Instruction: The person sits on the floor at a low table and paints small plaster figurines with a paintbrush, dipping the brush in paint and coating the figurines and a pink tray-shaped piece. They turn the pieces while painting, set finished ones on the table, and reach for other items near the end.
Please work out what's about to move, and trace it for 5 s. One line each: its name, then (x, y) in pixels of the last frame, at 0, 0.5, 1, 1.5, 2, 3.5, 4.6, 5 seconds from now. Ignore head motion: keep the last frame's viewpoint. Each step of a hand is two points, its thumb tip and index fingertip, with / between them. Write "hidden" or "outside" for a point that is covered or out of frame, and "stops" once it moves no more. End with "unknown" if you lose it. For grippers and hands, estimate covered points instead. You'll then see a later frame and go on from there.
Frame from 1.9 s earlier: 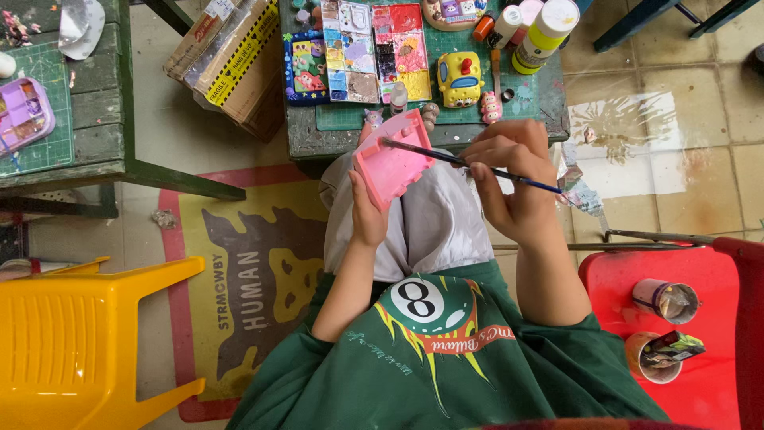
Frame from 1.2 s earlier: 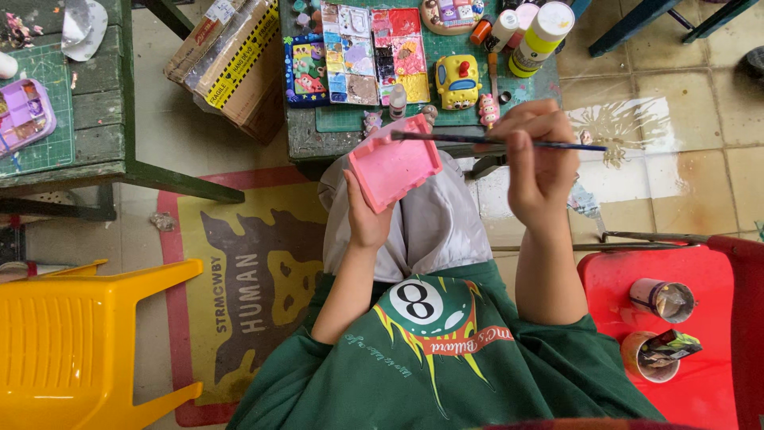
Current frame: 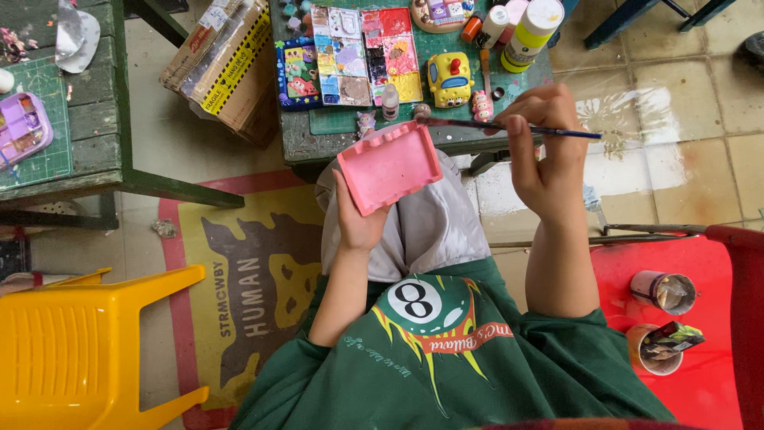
pink tray-shaped piece: (389, 166) (386, 166) (384, 165) (383, 159) (382, 157) (380, 149) (409, 147) (421, 150)
blue-handled paintbrush: (509, 127) (506, 126) (517, 141) (502, 178) (508, 196) (480, 211) (488, 209) (440, 201)
left hand: (334, 173)/(371, 143) (327, 170)/(364, 140) (325, 172)/(360, 141) (327, 171)/(359, 139) (326, 169)/(357, 137) (326, 169)/(354, 133) (357, 162)/(392, 130) (395, 167)/(405, 136)
right hand: (511, 112)/(515, 124) (521, 111)/(524, 125) (534, 137)/(536, 145) (510, 165)/(514, 175) (516, 184)/(519, 192) (495, 206)/(498, 207) (503, 210)/(498, 205) (437, 204)/(448, 203)

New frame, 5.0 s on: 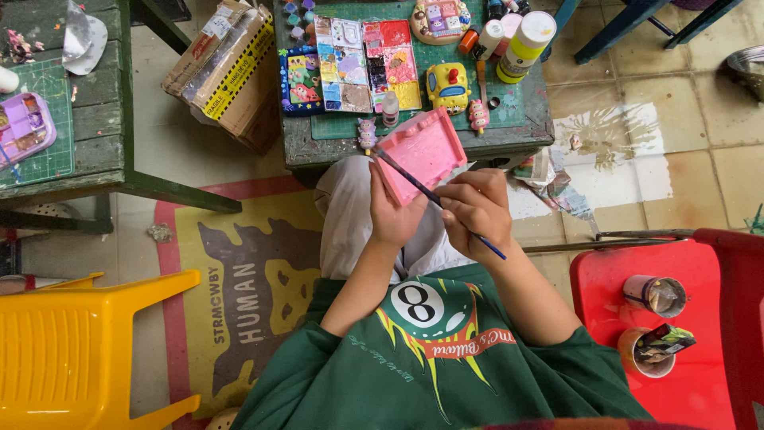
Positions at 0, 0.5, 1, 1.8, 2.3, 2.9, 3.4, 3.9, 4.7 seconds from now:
pink tray-shaped piece: (419, 155) (415, 152) (412, 150) (408, 150) (402, 149) (400, 151) (407, 157) (398, 153) (395, 155)
blue-handled paintbrush: (439, 203) (453, 221) (455, 220) (483, 207) (471, 239) (484, 218) (489, 194) (492, 225) (493, 226)
left hand: (394, 171)/(403, 142) (365, 160)/(398, 132) (361, 158)/(394, 129) (357, 160)/(388, 130) (354, 169)/(382, 136) (347, 169)/(375, 134) (351, 169)/(388, 142) (343, 170)/(373, 134) (342, 179)/(372, 150)
right hand: (436, 206)/(446, 205) (453, 210)/(458, 215) (470, 217)/(472, 221) (511, 192)/(502, 202) (482, 231)/(486, 233) (506, 213)/(500, 216) (503, 180)/(504, 192) (509, 212)/(510, 220) (504, 225)/(511, 222)

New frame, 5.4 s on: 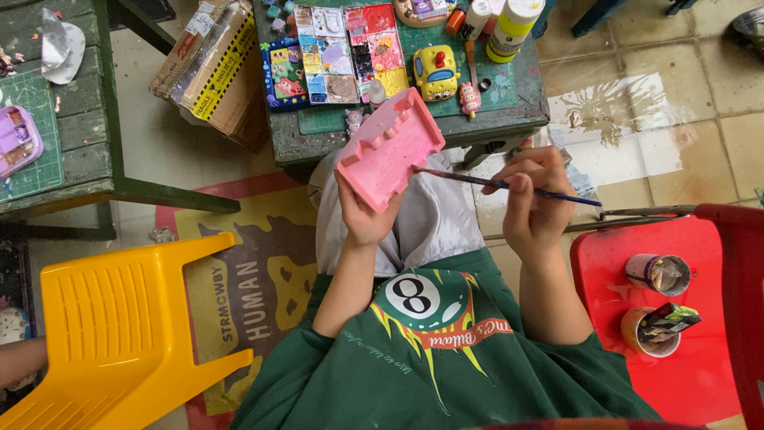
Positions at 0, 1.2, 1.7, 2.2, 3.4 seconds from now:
pink tray-shaped piece: (390, 149) (385, 141) (398, 137) (417, 145) (292, 144)
blue-handled paintbrush: (506, 185) (547, 173) (500, 204) (539, 165) (531, 149)
left hand: (336, 173)/(369, 141) (329, 153)/(360, 117) (347, 152)/(375, 121) (368, 150)/(398, 125) (263, 152)/(285, 135)
right hand: (519, 174)/(520, 179) (595, 175)/(577, 181) (534, 216)/(532, 208) (560, 187)/(537, 175) (540, 165)/(524, 167)

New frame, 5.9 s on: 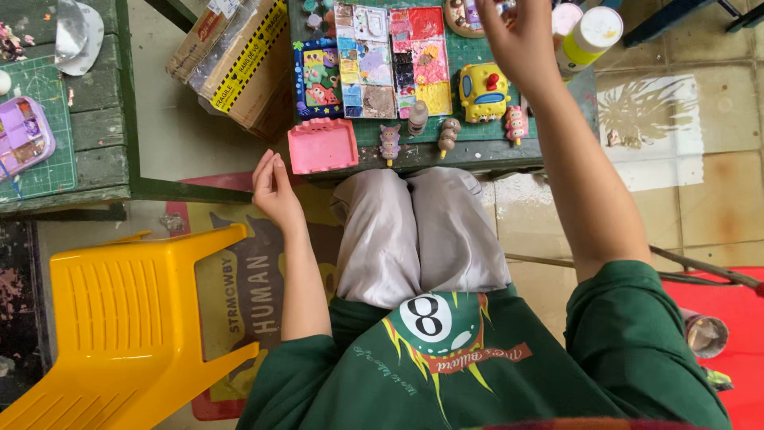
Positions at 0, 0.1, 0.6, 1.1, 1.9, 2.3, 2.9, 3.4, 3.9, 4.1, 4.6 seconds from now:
small clear bottle: (418, 117) (418, 117) (408, 112) (432, 123) (446, 199) (449, 222) (456, 237) (443, 240) (455, 204) (453, 172) (447, 141)
black bottle cap: (534, 109) (534, 109) (534, 109) (529, 112) (479, 204) (480, 225) (482, 237) (469, 236) hidden hidden hidden
left hand: (277, 161)/(275, 153) (290, 160)/(287, 152) (407, 124)/(389, 100) (433, 126)/(419, 104) (451, 209)/(442, 177) (451, 235)/(456, 217) (461, 249)/(455, 228) (452, 254)/(452, 247) (465, 215)/(456, 189) (459, 180)/(446, 145) (456, 159)/(446, 134)
right hand: (493, 3)/outside (501, 49)/(508, 38) (524, 123)/(528, 95) (511, 117)/(526, 102) (471, 204)/(468, 181) (473, 226)/(464, 202) (462, 217)/(461, 209) (460, 239)/(462, 222) (467, 172)/(477, 190) (457, 138)/(469, 167) (449, 112)/(467, 135)

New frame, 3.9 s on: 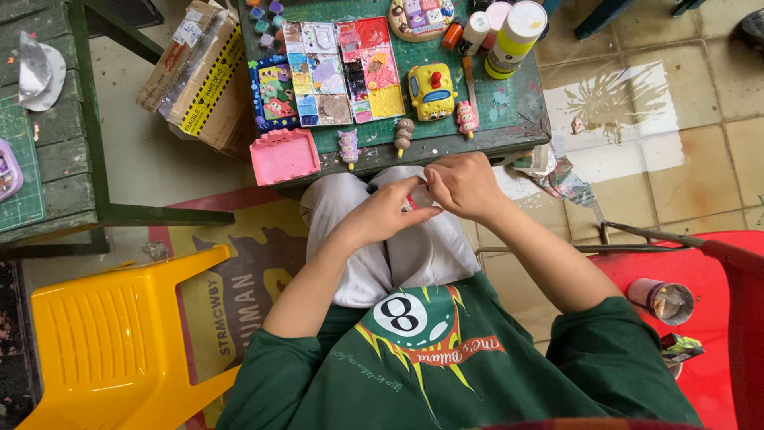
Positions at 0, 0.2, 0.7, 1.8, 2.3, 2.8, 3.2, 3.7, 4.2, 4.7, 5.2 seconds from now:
small clear bottle: (419, 199) (416, 169) (408, 142) hidden hidden hidden outside outside outside outside hidden
folding paint palette: (343, 72) (343, 72) (343, 72) (343, 72) (343, 72) (343, 72) (343, 64) (364, 50) (355, 59) (342, 55) (342, 55)
left hand: (434, 211)/(424, 186) (426, 178)/(410, 146) (421, 158)/(409, 135) (389, 151)/(379, 142) (412, 142)/(389, 128) (355, 124)/(318, 115) (323, 104)/(296, 102) (401, 100)/(378, 78) (286, 138)/(277, 125) (258, 161)/(251, 153) (260, 165)/(270, 167)
right hand: (429, 168)/(443, 185) (418, 137)/(434, 164) (406, 113)/(428, 134) unknown

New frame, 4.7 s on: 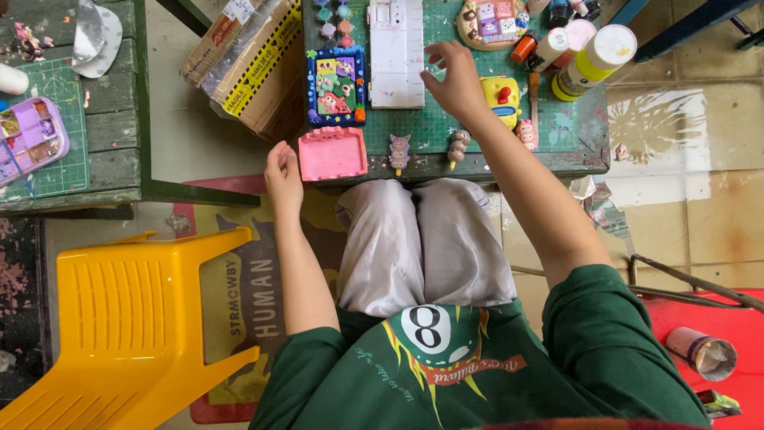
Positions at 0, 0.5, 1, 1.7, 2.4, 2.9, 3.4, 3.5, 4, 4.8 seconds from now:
yellow car figurine: (500, 102) (500, 102) (500, 102) (500, 102) (500, 102) (500, 102) (492, 100) (492, 99) (492, 98) (450, 74)
left hand: (291, 148)/(285, 138) (291, 152)/(300, 155) (292, 144)/(307, 147) (306, 145)/(323, 129) (307, 145)/(324, 127) (304, 147)/(321, 129) (303, 148)/(320, 130) (303, 148)/(321, 129) (304, 147)/(324, 128) (306, 150)/(328, 132)
right hand: (423, 76)/(428, 52) (439, 177)/(441, 172) (443, 176)/(443, 172) (439, 174)/(436, 171) (456, 166)/(455, 162) (485, 113)/(531, 84) (475, 96)/(534, 56) (476, 95)/(534, 53) (478, 92)/(540, 48) (433, 62)/(503, 11)

